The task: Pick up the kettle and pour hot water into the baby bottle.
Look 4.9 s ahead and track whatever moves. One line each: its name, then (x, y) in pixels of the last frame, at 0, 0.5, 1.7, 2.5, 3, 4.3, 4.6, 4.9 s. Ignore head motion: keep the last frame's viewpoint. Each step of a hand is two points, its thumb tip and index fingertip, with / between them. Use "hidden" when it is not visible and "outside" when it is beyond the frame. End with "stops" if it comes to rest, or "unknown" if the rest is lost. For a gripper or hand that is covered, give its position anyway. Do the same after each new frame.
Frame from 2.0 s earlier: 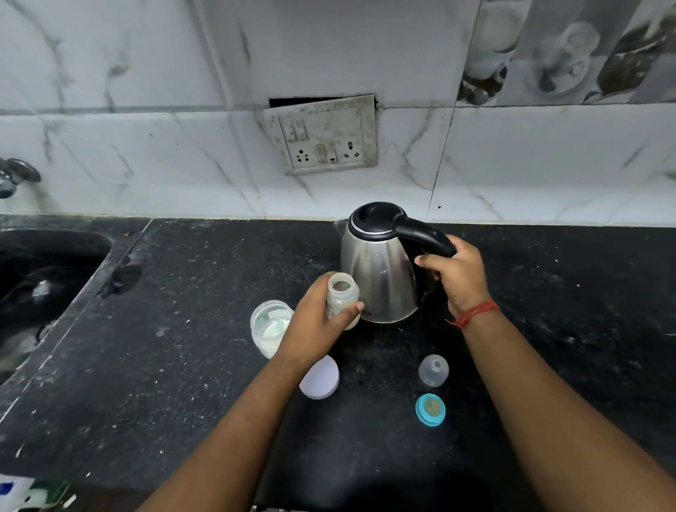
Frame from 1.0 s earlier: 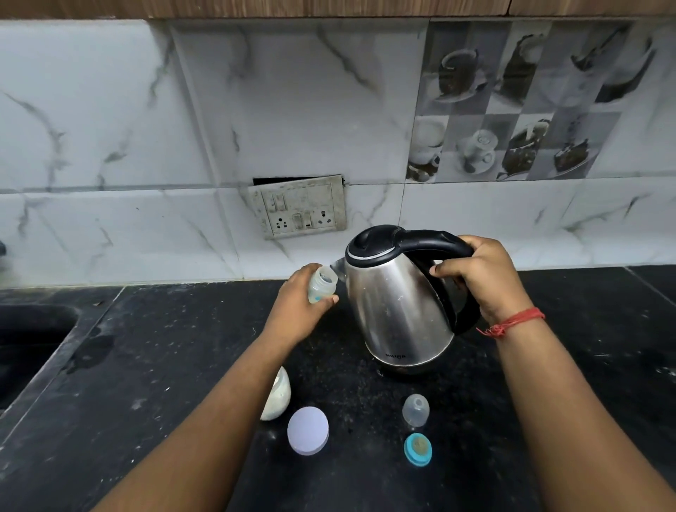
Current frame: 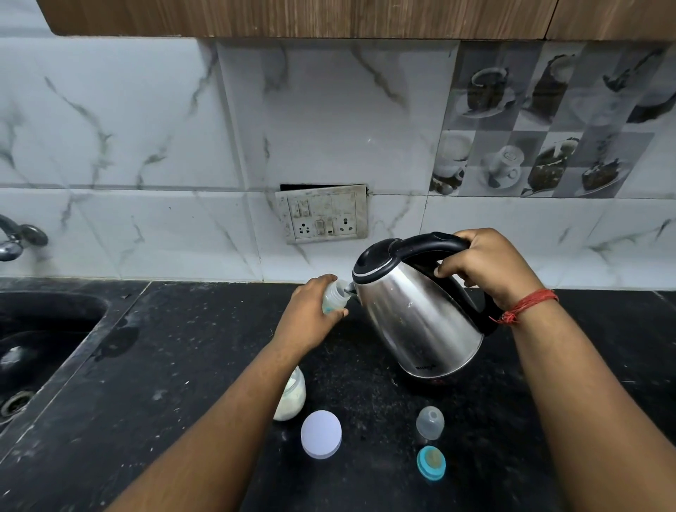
steel electric kettle: (418, 308) (418, 308) (417, 311) (418, 310) (417, 306) (368, 322) (369, 324) (374, 328)
clear baby bottle: (335, 298) (334, 300) (334, 306) (335, 308) (336, 306) (332, 361) (337, 362) (345, 365)
left hand: (347, 312)/(336, 280) (345, 315)/(335, 283) (346, 320)/(337, 289) (349, 323)/(338, 290) (350, 319)/(340, 291) (337, 368)/(335, 340) (342, 369)/(340, 341) (354, 372)/(351, 343)
right hand: (438, 275)/(444, 266) (433, 272)/(436, 262) (427, 274)/(432, 264) (426, 275)/(431, 264) (430, 274)/(433, 263) (390, 318)/(397, 313) (394, 325)/(400, 317) (403, 338)/(406, 323)

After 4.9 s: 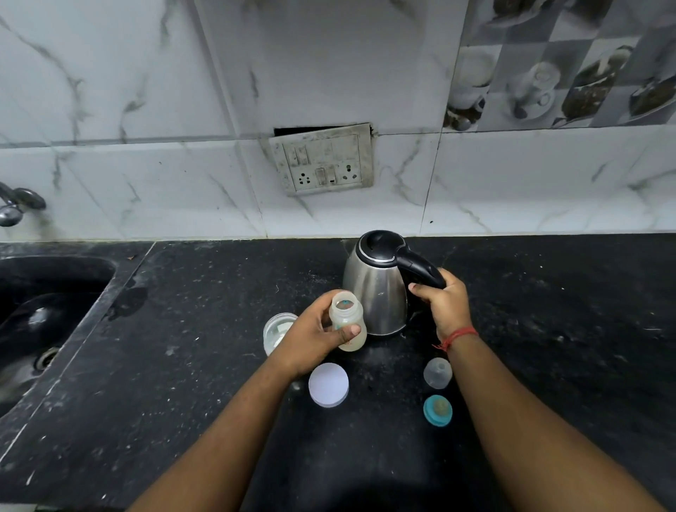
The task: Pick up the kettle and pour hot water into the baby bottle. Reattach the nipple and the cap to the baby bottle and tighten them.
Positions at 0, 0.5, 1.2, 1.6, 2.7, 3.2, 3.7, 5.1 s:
clear baby bottle: (348, 321) (364, 335) (388, 371) (405, 386) (380, 369) (360, 353) (350, 333) (358, 310)
nipple with blue screw ring: (437, 410) (437, 410) (437, 410) (437, 410) (403, 342) (367, 328) (355, 300) (357, 274)
left hand: (358, 328)/(354, 299) (375, 343)/(374, 315) (398, 384)/(400, 352) (423, 401)/(420, 364) (395, 378)/(391, 344) (379, 356)/(373, 325) (367, 330)/(364, 301) (371, 302)/(366, 282)
right hand: (410, 291)/(413, 276) (430, 318)/(444, 289) (438, 371)/(447, 346) (437, 393)/(450, 373) (399, 359)/(399, 327) (373, 346)/(357, 316) (352, 316)/(352, 291) (364, 291)/(361, 258)

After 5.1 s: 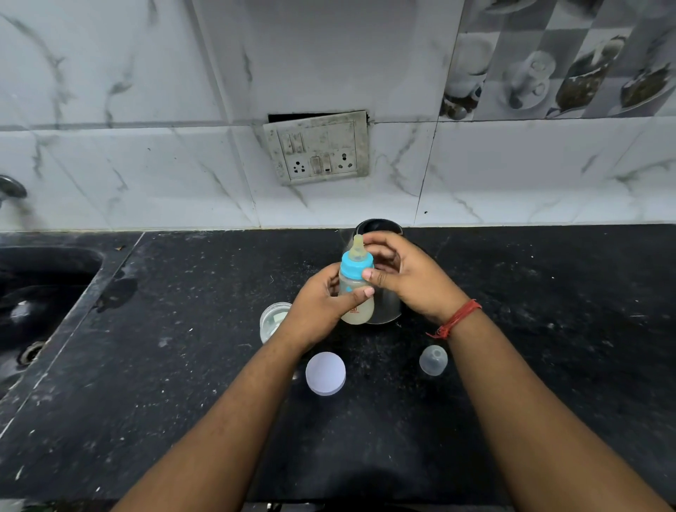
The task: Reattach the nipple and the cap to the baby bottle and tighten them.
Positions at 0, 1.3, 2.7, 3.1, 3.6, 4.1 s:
clear baby bottle: (357, 298) (366, 296) (366, 317) (375, 344) (379, 344) (359, 318)
nipple with blue screw ring: (357, 261) (366, 251) (370, 285) (383, 316) (387, 316) (367, 289)
clear dome bottle cap: (433, 360) (433, 360) (433, 360) (433, 360) (423, 349) (405, 271)
left hand: (370, 290)/(365, 270) (374, 285)/(376, 271) (383, 313)/(370, 286) (391, 348)/(382, 318) (396, 347)/(388, 318) (378, 317)/(366, 287)
right hand: (363, 278)/(360, 245) (358, 259)/(355, 237) (390, 275)/(391, 260) (418, 341)/(424, 331) (412, 355)/(418, 337) (390, 277)/(407, 250)

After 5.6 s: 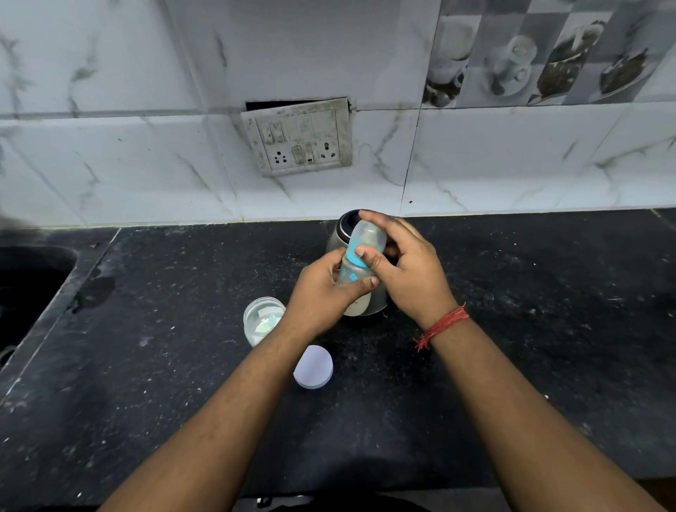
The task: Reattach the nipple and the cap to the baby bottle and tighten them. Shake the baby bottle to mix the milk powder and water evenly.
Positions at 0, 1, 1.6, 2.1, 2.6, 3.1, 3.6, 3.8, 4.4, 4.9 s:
clear baby bottle: (356, 287) (382, 292) (420, 276) (436, 258) (451, 249) (423, 272) (425, 272) (466, 245) (424, 276) (449, 251)
nipple with blue screw ring: (359, 254) (391, 251) (443, 235) (467, 221) (492, 216) (450, 231) (456, 235) (515, 222) (451, 234) (492, 222)
clear dome bottle cap: (368, 239) (395, 235) (455, 220) (483, 209) (511, 206) (465, 219) (472, 224) (539, 216) (465, 220) (513, 212)
left hand: (376, 278)/(366, 261) (386, 258)/(391, 271) (365, 257)/(338, 210) (363, 252)/(338, 208) (359, 250)/(332, 206) (365, 250)/(338, 206) (369, 244)/(342, 198) stops
right hand: (360, 249)/(361, 213) (372, 279)/(406, 208) (418, 265)/(461, 207) (435, 250)/(493, 195) (449, 239)/(520, 194) (422, 263)/(475, 203) (424, 259)/(478, 209) (468, 230)/(544, 204) (423, 265)/(469, 203) (450, 234)/(521, 199)

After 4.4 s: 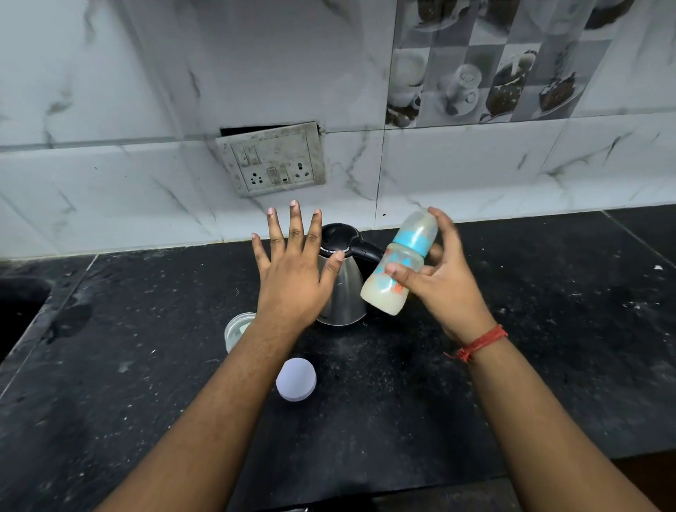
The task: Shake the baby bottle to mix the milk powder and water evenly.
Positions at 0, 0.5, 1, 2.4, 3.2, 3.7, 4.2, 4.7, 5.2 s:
clear baby bottle: (392, 281) (414, 257) (406, 261) (375, 282) (389, 263) (412, 241) (386, 265) (381, 270) (404, 242)
nipple with blue screw ring: (413, 241) (449, 227) (439, 230) (395, 243) (415, 226) (448, 216) (409, 228) (400, 233) (439, 213)
clear dome bottle cap: (419, 226) (460, 218) (449, 221) (401, 228) (423, 213) (460, 208) (416, 216) (406, 220) (451, 204)
right hand: (389, 270)/(428, 212) (412, 240)/(473, 206) (402, 247)/(460, 205) (369, 269)/(410, 213) (388, 248)/(433, 200) (410, 225)/(469, 198) (382, 247)/(429, 200) (376, 257)/(414, 207) (404, 230)/(458, 195)

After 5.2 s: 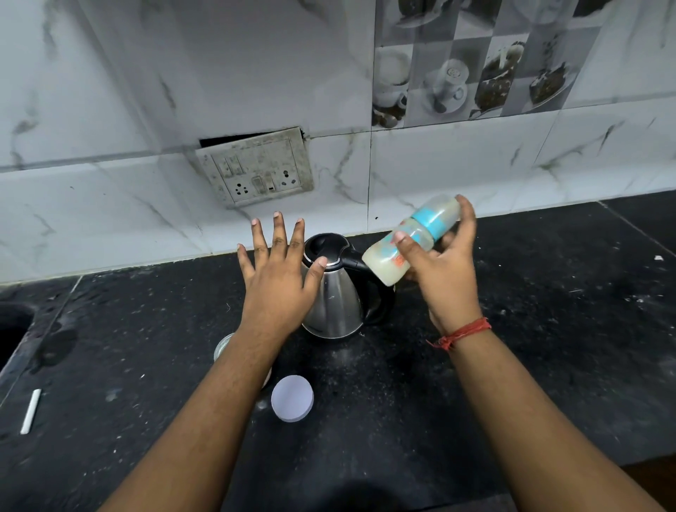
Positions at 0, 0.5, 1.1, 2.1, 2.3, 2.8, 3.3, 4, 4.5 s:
clear baby bottle: (396, 253) (390, 260) (373, 284) (391, 260) (374, 280) (379, 268) (396, 258) stops
nipple with blue screw ring: (431, 221) (424, 227) (394, 244) (422, 227) (395, 241) (410, 235) (432, 230) (421, 229) (427, 231)
clear dome bottle cap: (443, 211) (434, 216) (400, 230) (432, 216) (401, 228) (419, 222) (444, 222) (432, 218) (439, 221)
right hand: (394, 241)/(450, 200) (388, 246)/(441, 203) (370, 271)/(408, 216) (385, 246)/(439, 202) (370, 265)/(410, 213) (377, 252)/(428, 212) (394, 246)/(448, 214) (388, 247)/(441, 208) (390, 251)/(447, 212)

